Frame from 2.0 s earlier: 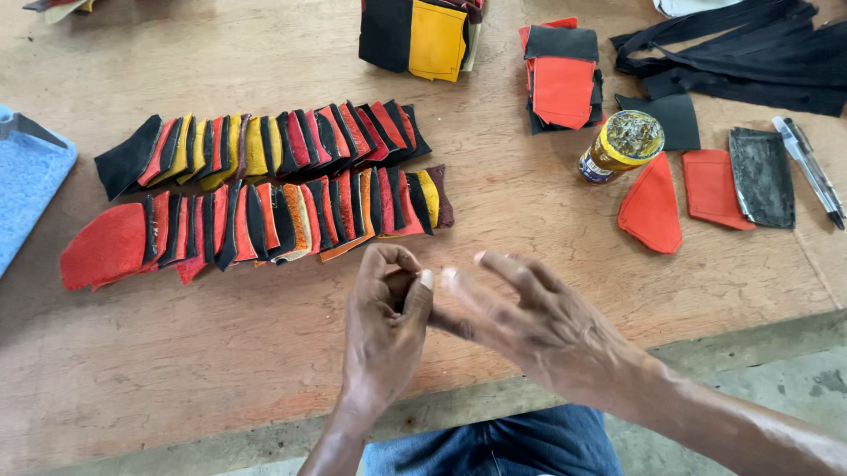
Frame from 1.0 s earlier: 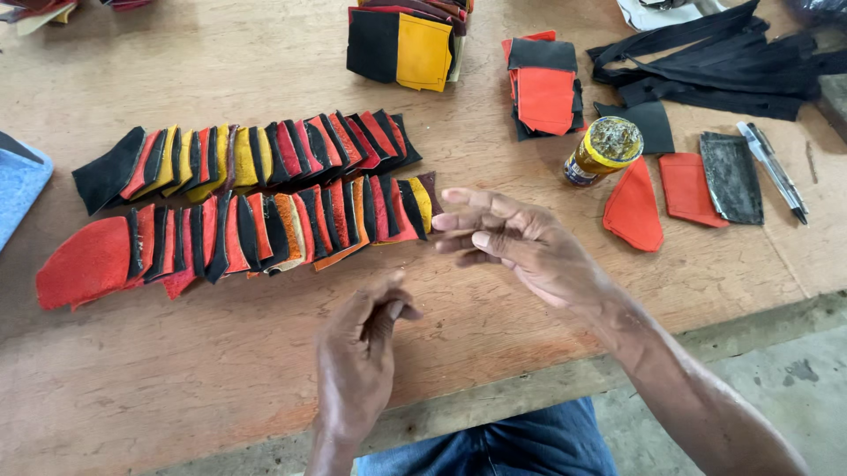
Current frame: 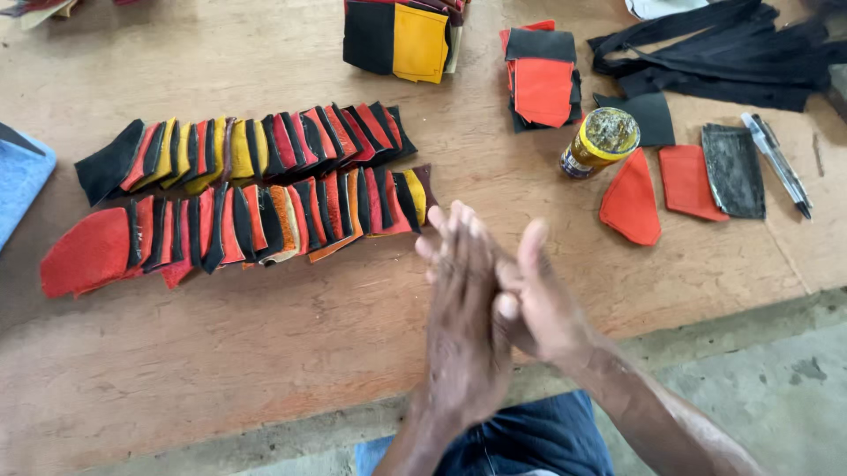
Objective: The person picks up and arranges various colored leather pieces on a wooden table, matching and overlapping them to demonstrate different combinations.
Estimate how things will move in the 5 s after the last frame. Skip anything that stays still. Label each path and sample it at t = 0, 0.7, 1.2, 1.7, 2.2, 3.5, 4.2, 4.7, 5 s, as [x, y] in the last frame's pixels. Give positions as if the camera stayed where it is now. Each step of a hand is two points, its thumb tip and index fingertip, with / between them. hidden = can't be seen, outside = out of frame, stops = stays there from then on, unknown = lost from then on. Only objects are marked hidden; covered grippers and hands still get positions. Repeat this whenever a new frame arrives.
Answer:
red leather piece: [393, 130] [393, 130] [393, 130] [393, 130] [393, 133] [391, 109] [452, 95] [409, 311] [397, 318]
black leather piece: [405, 136] [405, 136] [405, 136] [405, 136] [405, 151] [407, 138] [480, 141] [445, 327] [480, 453]
left hand: [516, 306]/[479, 244] [414, 239]/[394, 190] [463, 266]/[420, 218] [415, 314]/[432, 279] [382, 116]/[366, 70] [379, 112]/[362, 84] [379, 71]/[382, 78] [388, 256]/[442, 251] [383, 289]/[403, 263]
right hand: [551, 221]/[445, 214] [532, 261]/[431, 248] [468, 188]/[467, 129] [398, 137]/[385, 95] [398, 125]/[397, 69] [409, 100]/[407, 79] [491, 87]/[494, 52] [450, 327]/[439, 267] [479, 418]/[465, 396]

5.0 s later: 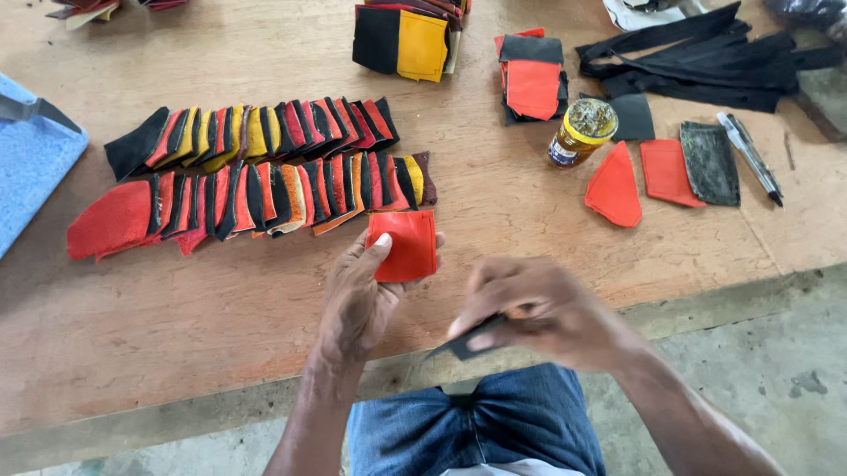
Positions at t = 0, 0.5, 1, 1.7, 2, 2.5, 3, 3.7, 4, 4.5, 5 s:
red leather piece: [404, 246] [425, 265] [424, 259] [391, 256] [411, 276] [427, 277] [424, 276] [424, 278] [425, 279] [427, 280] [433, 287]
black leather piece: [474, 338] [503, 254] [503, 252] [502, 253] [506, 258] [487, 263] stops
left hand: [389, 237]/[408, 218] [372, 215]/[426, 226] [358, 210]/[417, 224] [397, 269]/[382, 232] [422, 267]/[422, 247] [434, 251]/[442, 243] [429, 248]/[438, 239] [431, 252]/[438, 243] [432, 252]/[439, 243] [434, 255]/[439, 245] [439, 261]/[445, 252]
right hand: [473, 335]/[462, 311] [552, 208]/[503, 223] [558, 193]/[498, 220] [523, 222]/[494, 223] [498, 246]/[487, 227] [473, 247]/[465, 233] [465, 246]/[457, 233] [465, 247]/[457, 235] [464, 249]/[457, 236] stops

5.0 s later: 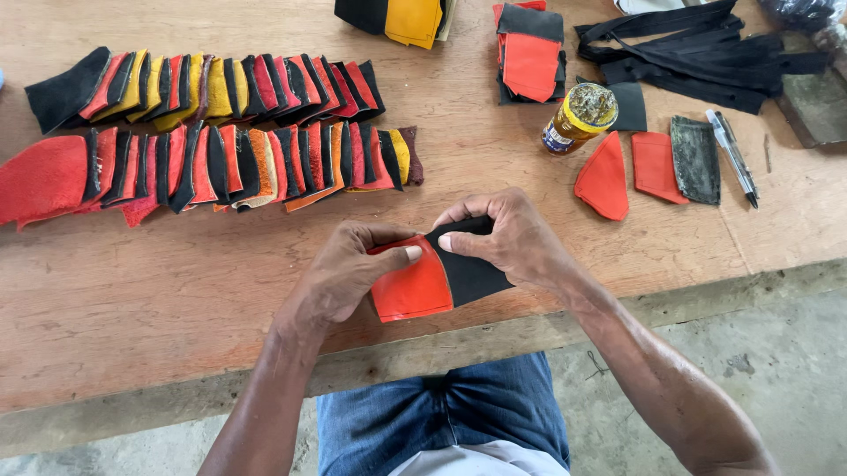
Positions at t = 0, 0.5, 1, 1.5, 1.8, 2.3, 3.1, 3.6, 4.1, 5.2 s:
red leather piece: [412, 280] [413, 288] [413, 285] [417, 283] [415, 284] [436, 256] [485, 253] [493, 249] [492, 260] [494, 250]
black leather piece: [468, 263] [472, 266] [473, 259] [470, 262] [468, 263] [426, 185] [429, 222] [434, 222] [428, 243] [428, 246]
left hand: [418, 251]/[423, 242] [427, 244]/[426, 253] [426, 255]/[428, 249] [426, 252]/[427, 245] [428, 249]/[427, 246] [399, 236]/[393, 232] [440, 264]/[438, 231] [449, 266]/[443, 235] [455, 271]/[444, 235] [441, 225]/[434, 206]
right hand: [445, 244]/[438, 232] [443, 248]/[436, 238] [447, 247]/[439, 230] [445, 247]/[437, 232] [442, 248]/[434, 234] [474, 222]/[472, 148] [463, 269]/[462, 235] [465, 275]/[467, 241] [467, 285]/[461, 243] [478, 223]/[477, 223]

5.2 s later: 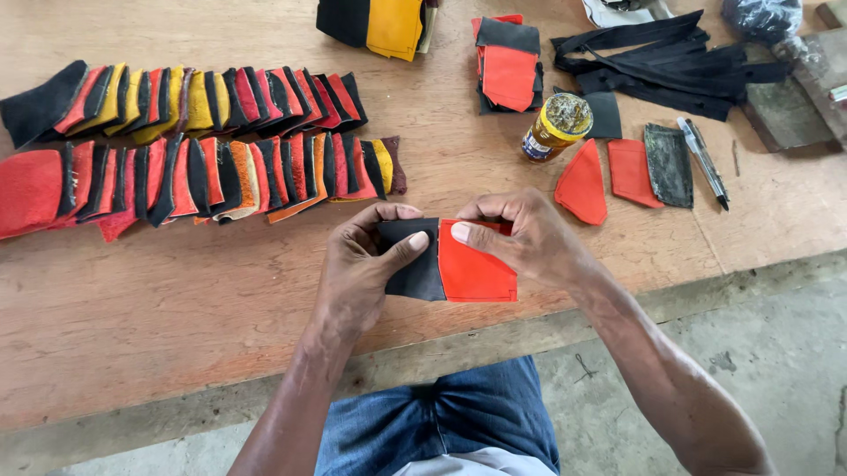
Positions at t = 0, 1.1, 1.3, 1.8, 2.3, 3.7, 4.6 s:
right hand: [460, 235]/[459, 235] [455, 239]/[455, 238] [454, 240]/[451, 234] [450, 244]/[446, 232] [446, 247]/[447, 241] [452, 252]/[451, 218] [446, 241]/[448, 222]

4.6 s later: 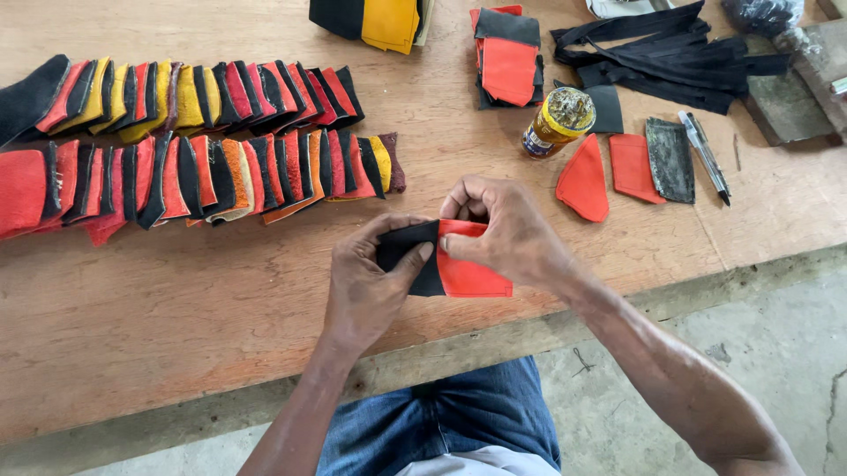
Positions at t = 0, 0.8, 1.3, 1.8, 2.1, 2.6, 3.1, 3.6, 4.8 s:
black leather piece: [409, 258] [412, 264] [412, 250] [409, 255] [411, 256] [409, 255] [406, 250] [408, 269] [413, 239]
left hand: [434, 248]/[430, 226] [432, 250]/[430, 229] [428, 249]/[423, 224] [427, 248]/[422, 231] [429, 248]/[422, 233] [429, 247]/[423, 234] [429, 244]/[426, 232] [431, 241]/[433, 237] [438, 267]/[440, 250]
right hand: [445, 243]/[447, 224] [445, 252]/[451, 228] [457, 255]/[452, 223] [451, 258]/[446, 240] [452, 256]/[447, 247] [448, 251]/[451, 246] [441, 249]/[450, 245] [447, 251]/[446, 247] [451, 279]/[454, 236]

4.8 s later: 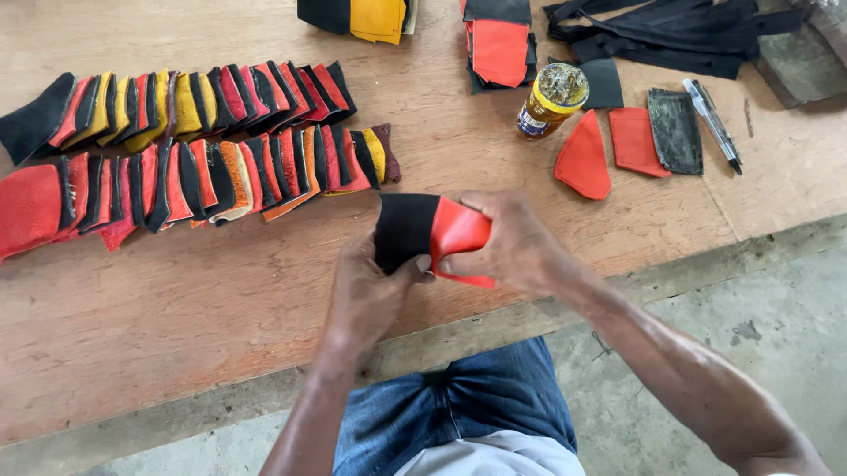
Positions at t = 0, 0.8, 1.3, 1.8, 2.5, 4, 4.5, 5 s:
red leather piece: [462, 241] [471, 268] [477, 235] [470, 244] [480, 291] [387, 10] stops
black leather piece: [405, 231] [416, 268] [416, 254] [408, 260] [413, 273] outside stops
red leather piece: [330, 87] [330, 87] [330, 87] [330, 87] [330, 87] [334, 100] [338, 85] [383, 46]
black leather piece: [343, 87] [343, 87] [343, 87] [343, 87] [343, 87] [351, 108] [352, 109] [416, 41]
left hand: [430, 257]/[432, 241] [438, 247]/[435, 236] [335, 190]/[416, 220] [386, 225]/[414, 232] [442, 299]/[419, 231] [330, 104]/[319, 62] [337, 84]/[299, 64] [335, 84]/[296, 60]
right hand: [444, 268]/[446, 227] [452, 251]/[455, 248] [503, 192]/[473, 205] [495, 195]/[463, 212] [445, 255]/[458, 252] [333, 85]/[334, 60] [339, 64]/[335, 41] [416, 45]/[412, 28]

